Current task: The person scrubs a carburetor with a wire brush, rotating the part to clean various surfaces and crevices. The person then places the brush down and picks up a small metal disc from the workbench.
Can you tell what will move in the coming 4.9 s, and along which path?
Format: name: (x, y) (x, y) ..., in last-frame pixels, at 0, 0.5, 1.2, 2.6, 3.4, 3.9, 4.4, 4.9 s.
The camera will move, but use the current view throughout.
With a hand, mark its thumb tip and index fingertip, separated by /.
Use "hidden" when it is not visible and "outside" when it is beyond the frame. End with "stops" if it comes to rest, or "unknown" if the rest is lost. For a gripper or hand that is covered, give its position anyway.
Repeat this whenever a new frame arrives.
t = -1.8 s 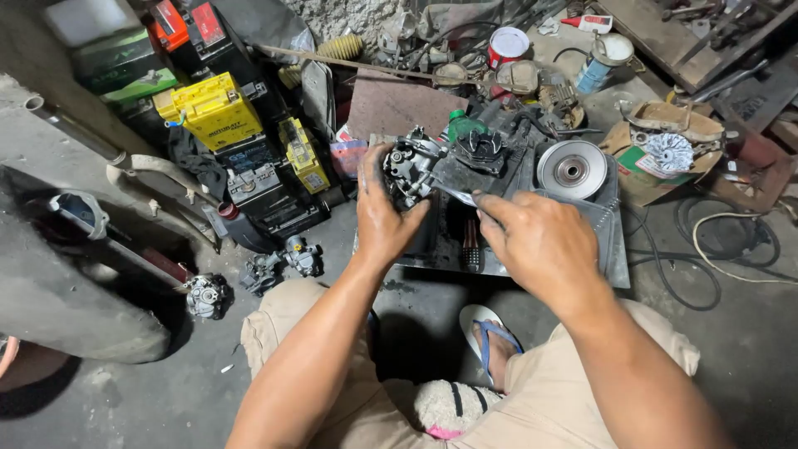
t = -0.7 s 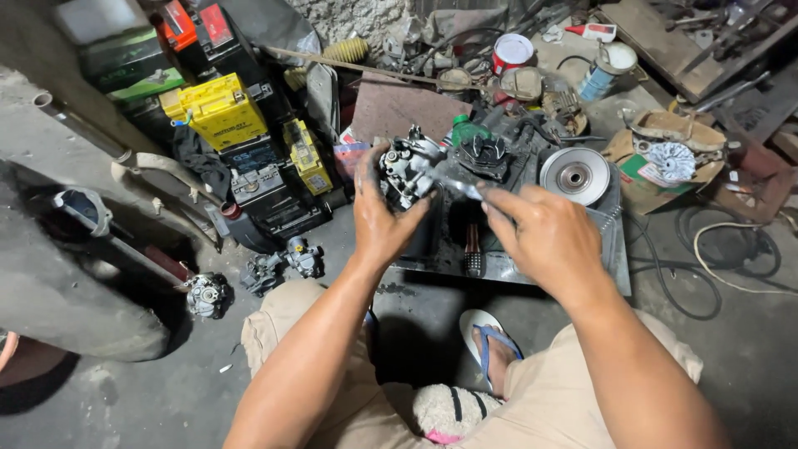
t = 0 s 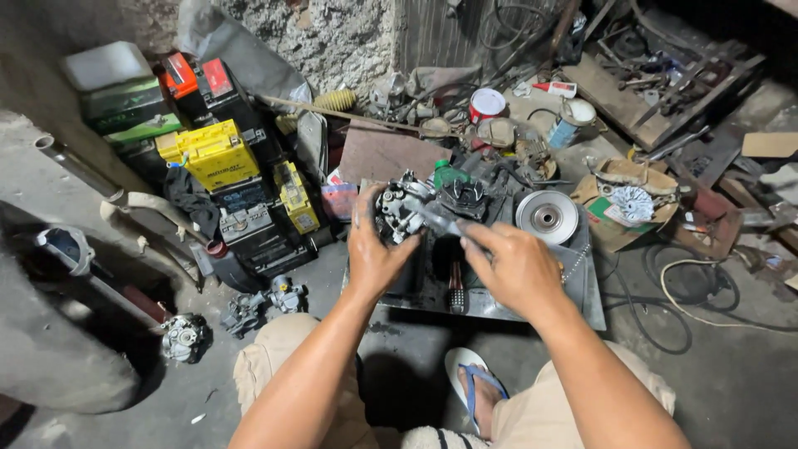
wire brush with green-black handle: (451, 228) (457, 224) (460, 227) (456, 212) (463, 215) (469, 213) stops
left hand: (419, 234)/(380, 187) (426, 238)/(386, 184) (431, 232)/(371, 184) (432, 228)/(370, 162) (424, 222)/(364, 159) (417, 230)/(367, 160) (422, 234)/(377, 156) (429, 231)/(381, 156)
right hand: (464, 245)/(462, 234) (472, 242)/(467, 227) (471, 241)/(470, 229) (469, 232)/(468, 227) (477, 232)/(474, 226) (487, 231)/(483, 224) stops

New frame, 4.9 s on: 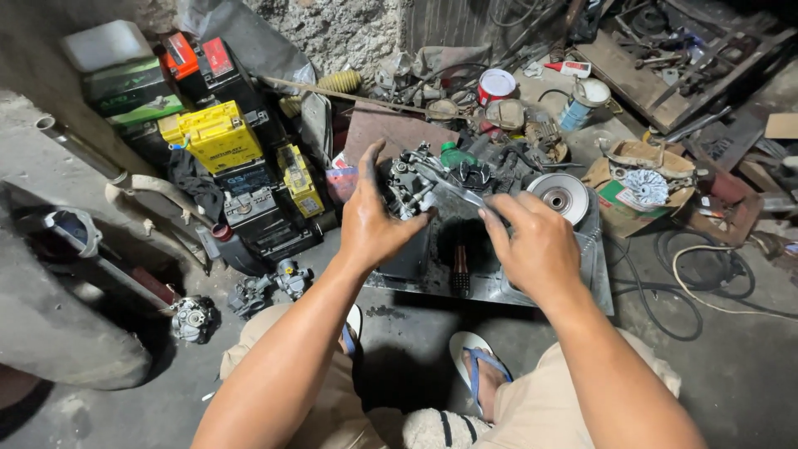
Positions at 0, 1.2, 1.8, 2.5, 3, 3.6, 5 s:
wire brush with green-black handle: (474, 198) (475, 193) (472, 190) (463, 202) (466, 195) (470, 193) (487, 188)
left hand: (431, 214)/(381, 137) (430, 212)/(369, 137) (438, 213)/(375, 138) (431, 203)/(353, 126) (433, 205)/(354, 129) (435, 205)/(355, 130) (431, 206)/(352, 122)
right hand: (486, 213)/(485, 205) (490, 209)/(489, 202) (487, 208)/(487, 200) (476, 222)/(477, 213) (473, 215)/(475, 210) (478, 210)/(479, 207) (505, 201)/(502, 192)

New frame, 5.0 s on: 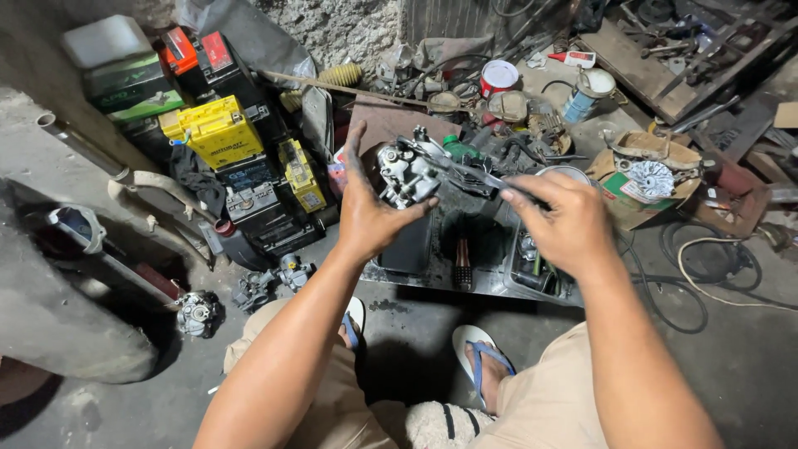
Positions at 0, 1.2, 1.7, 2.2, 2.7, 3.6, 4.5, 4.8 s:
silver carburetor: (408, 172) (401, 158) (410, 167) (412, 165) (420, 175) (413, 171) (412, 169) (388, 155)
wire brush with green-black handle: (489, 181) (477, 190) (460, 204) (476, 180) (478, 189) (473, 194) (478, 175) (495, 173)
left hand: (432, 199)/(352, 115) (413, 188)/(349, 129) (441, 195)/(364, 126) (430, 193)/(358, 131) (442, 207)/(376, 134) (432, 193)/(361, 133) (439, 194)/(364, 129) (395, 163)/(351, 147)
right hand: (507, 194)/(504, 185) (481, 199)/(480, 196) (468, 220)/(471, 217) (482, 198)/(486, 194) (492, 201)/(496, 196) (483, 205)/(489, 205) (489, 193)/(492, 185) (504, 191)/(509, 183)

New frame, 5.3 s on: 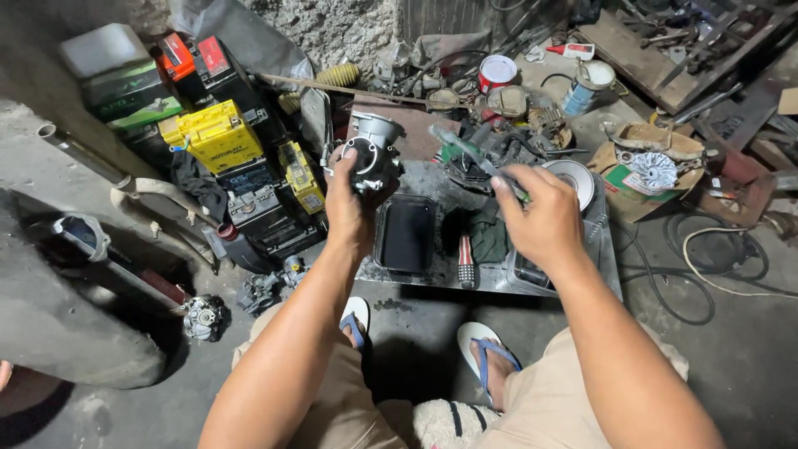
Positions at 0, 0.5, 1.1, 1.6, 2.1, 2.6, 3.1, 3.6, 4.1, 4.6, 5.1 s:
silver carburetor: (368, 155) (372, 161) (377, 162) (385, 154) (393, 159) (399, 164) (374, 149) (371, 159) (372, 172) (363, 175) (382, 174)
wire brush with green-black handle: (486, 167) (480, 166) (458, 178) (457, 174) (456, 186) (463, 170) (476, 184) (456, 222) (444, 232) (461, 205) (470, 181)
left hand: (354, 148)/(349, 147) (344, 155)/(369, 155) (365, 158)/(363, 150) (393, 164)/(344, 133) (422, 182)/(344, 122) (428, 196)/(358, 129) (395, 162)/(333, 136) (361, 153)/(362, 158) (328, 155)/(368, 166) (322, 156)/(371, 169) (342, 153)/(388, 170)
right hand: (498, 180)/(498, 173) (496, 178)/(493, 170) (468, 194)/(464, 180) (472, 193)/(471, 179) (463, 204)/(469, 197) (473, 191)/(475, 177) (485, 198)/(490, 196) (465, 234)/(468, 225) (455, 241)/(456, 236) (467, 206)/(478, 214) (472, 181)/(483, 194)

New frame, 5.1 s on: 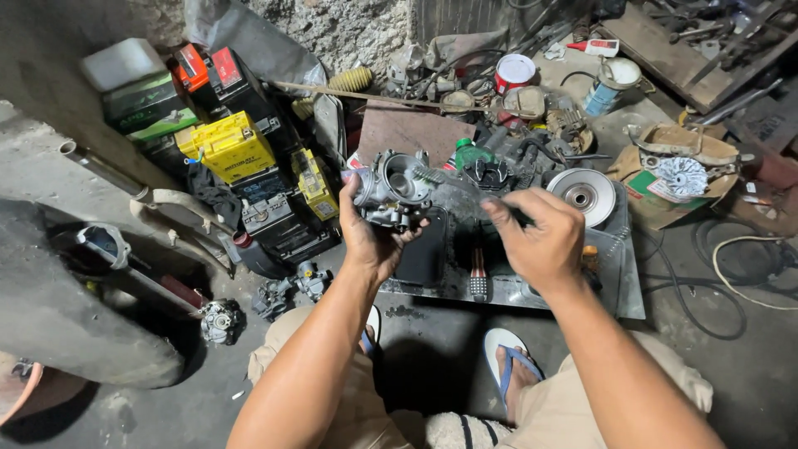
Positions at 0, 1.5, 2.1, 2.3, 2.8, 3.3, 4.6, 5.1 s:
silver carburetor: (393, 190) (389, 189) (412, 198) (412, 198) (389, 190) (415, 199) (401, 194) (400, 190)
wire brush with green-black handle: (483, 200) (483, 210) (488, 200) (492, 188) (485, 204) (487, 192) (500, 199) (488, 208)
left hand: (353, 169)/(400, 185) (346, 169)/(391, 179) (378, 177)/(411, 189) (376, 170)/(411, 179) (352, 169)/(398, 185) (381, 173)/(413, 188) (365, 171)/(398, 181) (373, 172)/(389, 180)
right hand: (485, 200)/(496, 213) (485, 215)/(508, 222) (490, 204)/(506, 214) (499, 195)/(516, 206) (489, 211)/(511, 220) (494, 197)/(511, 208) (503, 206)/(531, 207) (492, 217)/(523, 228)

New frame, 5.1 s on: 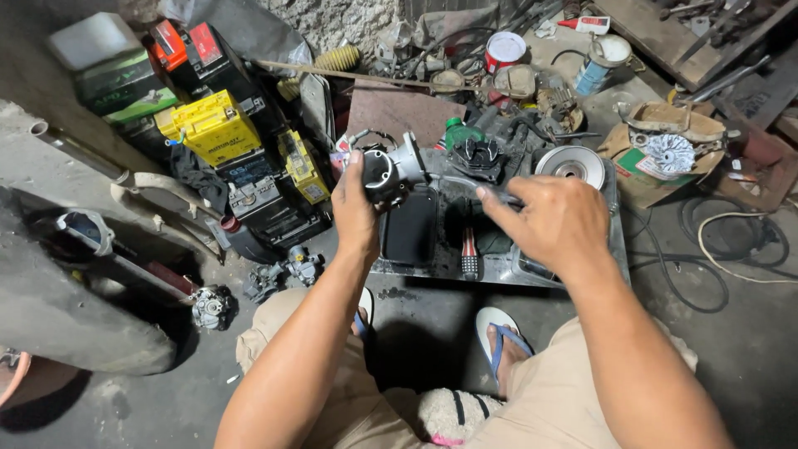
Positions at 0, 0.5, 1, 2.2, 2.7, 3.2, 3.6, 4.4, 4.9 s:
silver carburetor: (389, 170) (404, 164) (390, 159) (399, 175) (395, 171) (396, 174) (406, 181) (402, 174) (425, 192)
wire brush with green-black handle: (478, 186) (496, 177) (488, 184) (483, 188) (482, 211) (485, 196) (477, 213) (484, 223) (514, 205)
left hand: (361, 151)/(377, 160) (390, 165)/(385, 163) (360, 148)/(385, 163) (353, 146)/(410, 158) (350, 156)/(381, 159) (352, 155)/(399, 154) (371, 144)/(409, 163) (371, 168)/(378, 170) (419, 229)/(400, 160)
right hand: (481, 194)/(513, 205) (503, 185)/(514, 184) (499, 185)/(505, 201) (502, 198)/(502, 192) (504, 221)/(499, 222) (498, 210)/(499, 202) (496, 225)/(496, 221) (495, 239)/(502, 241) (529, 211)/(526, 212)

